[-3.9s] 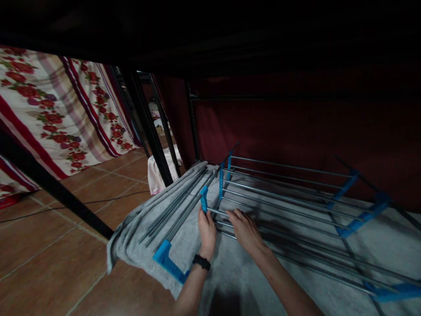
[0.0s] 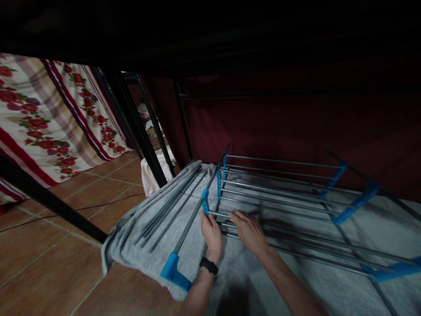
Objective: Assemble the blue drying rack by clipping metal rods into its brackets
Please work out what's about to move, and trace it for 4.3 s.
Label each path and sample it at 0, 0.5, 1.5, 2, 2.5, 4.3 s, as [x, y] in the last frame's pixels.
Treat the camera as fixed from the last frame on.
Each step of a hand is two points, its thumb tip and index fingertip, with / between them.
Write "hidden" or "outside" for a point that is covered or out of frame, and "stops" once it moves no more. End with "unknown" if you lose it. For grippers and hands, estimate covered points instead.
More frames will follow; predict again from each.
metal drying rack with blue brackets: [274, 219] [274, 220] [274, 207] [286, 207] [283, 208] [273, 207]
left hand: [209, 215]/[209, 210] [210, 215]/[209, 210] [361, 248]/[367, 244] [392, 256]/[404, 253] [401, 258]/[407, 262] [391, 257]/[395, 256]

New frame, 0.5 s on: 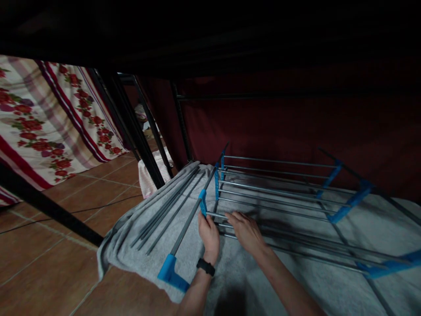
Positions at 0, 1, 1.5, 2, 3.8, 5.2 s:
metal drying rack with blue brackets: [272, 219] [271, 207] [284, 206] [281, 207] [271, 207] [270, 212]
left hand: [208, 215]/[208, 210] [356, 246]/[362, 242] [387, 253]/[398, 250] [395, 256]/[401, 259] [385, 254]/[389, 253] [206, 217]/[197, 205]

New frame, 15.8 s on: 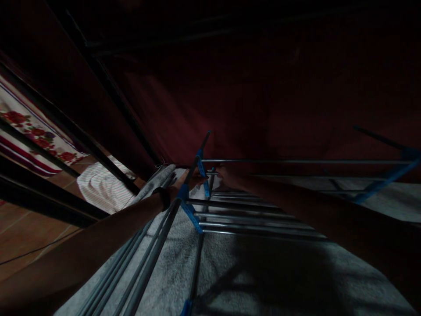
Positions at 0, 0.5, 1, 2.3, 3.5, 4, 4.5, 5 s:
metal drying rack with blue brackets: hidden [278, 229] [295, 271] [322, 311] [329, 315] [325, 310] [321, 310] [321, 304]

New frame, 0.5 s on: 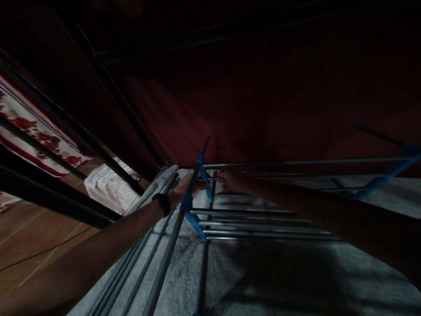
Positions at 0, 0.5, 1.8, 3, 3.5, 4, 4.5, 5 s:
metal drying rack with blue brackets: [280, 224] [295, 262] [322, 298] [328, 302] [324, 298] [321, 298] [321, 292] [311, 285]
left hand: [208, 182]/[209, 179] [209, 209]/[209, 200] [217, 228]/[217, 214] [217, 224]/[213, 217] [218, 225]/[212, 218] [217, 222]/[212, 215] [222, 235]/[218, 224] [223, 238]/[221, 227]
right hand: [218, 181]/[218, 183] [220, 202]/[220, 205] [229, 220]/[224, 221] [226, 218]/[224, 217] [224, 218]/[224, 219] [228, 222]/[221, 213] [265, 241]/[249, 239] unknown

